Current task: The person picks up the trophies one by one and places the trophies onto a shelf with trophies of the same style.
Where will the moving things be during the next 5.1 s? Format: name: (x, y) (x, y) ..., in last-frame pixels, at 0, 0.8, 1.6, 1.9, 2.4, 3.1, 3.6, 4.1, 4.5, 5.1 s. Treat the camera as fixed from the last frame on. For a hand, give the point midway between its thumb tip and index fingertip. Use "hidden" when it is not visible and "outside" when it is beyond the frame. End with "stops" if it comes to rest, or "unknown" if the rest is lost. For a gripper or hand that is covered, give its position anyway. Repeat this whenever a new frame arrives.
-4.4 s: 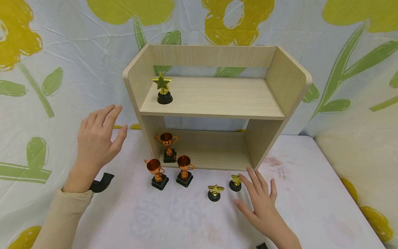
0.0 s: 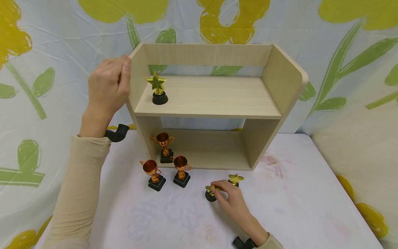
gold star trophy with black base: (211, 192) (212, 194) (211, 192) (211, 190) (212, 188) (212, 186) (212, 185) (211, 184) (210, 181) (209, 180)
right hand: (218, 188) (217, 189) (218, 186) (218, 185) (219, 182) (219, 180) (220, 179) (219, 177) (218, 175) (217, 173)

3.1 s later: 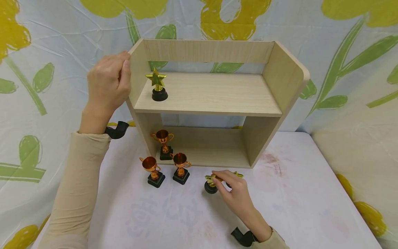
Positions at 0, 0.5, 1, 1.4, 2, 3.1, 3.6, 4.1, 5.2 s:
gold star trophy with black base: (211, 183) (212, 182) (211, 181) (210, 179) (209, 177) (206, 174) (204, 172) (202, 170) (200, 163)
right hand: (219, 178) (219, 176) (219, 175) (217, 173) (216, 171) (212, 166) (211, 164) (208, 161) (206, 155)

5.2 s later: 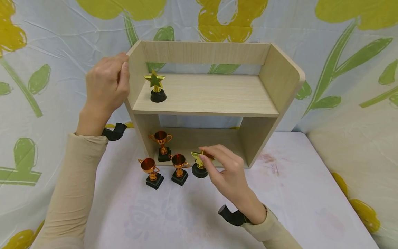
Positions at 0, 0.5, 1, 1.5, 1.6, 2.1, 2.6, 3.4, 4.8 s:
gold star trophy with black base: (200, 163) (199, 159) (198, 156) (198, 151) (198, 150) (201, 142) (202, 134) (206, 124) (207, 106)
right hand: (206, 155) (205, 150) (204, 146) (204, 140) (205, 139) (208, 130) (211, 121) (215, 109) (214, 89)

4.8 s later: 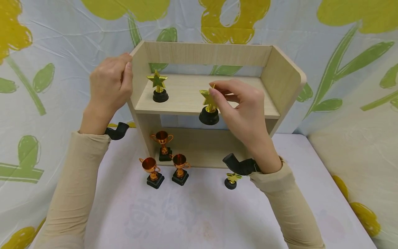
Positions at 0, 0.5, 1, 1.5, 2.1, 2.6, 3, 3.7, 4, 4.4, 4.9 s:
gold star trophy with black base: (209, 107) (210, 102) (209, 99) (206, 97) (206, 96) (205, 93) (205, 91) stops
right hand: (217, 90) (218, 86) (216, 83) (211, 82) (212, 82) (211, 80) (211, 77) (211, 77) (211, 78) (211, 78) (214, 74)

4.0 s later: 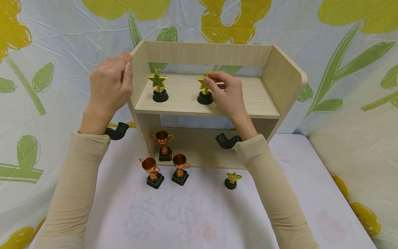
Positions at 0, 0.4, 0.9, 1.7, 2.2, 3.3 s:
right hand: (211, 77) (211, 78) (214, 74) (228, 76) (231, 82) (239, 101)

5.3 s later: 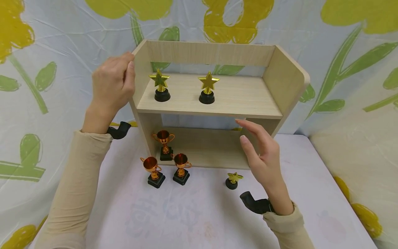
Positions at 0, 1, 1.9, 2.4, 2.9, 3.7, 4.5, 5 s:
right hand: (247, 130) (253, 147) (258, 158) (257, 161) (254, 162) (249, 166) (244, 173) (242, 175)

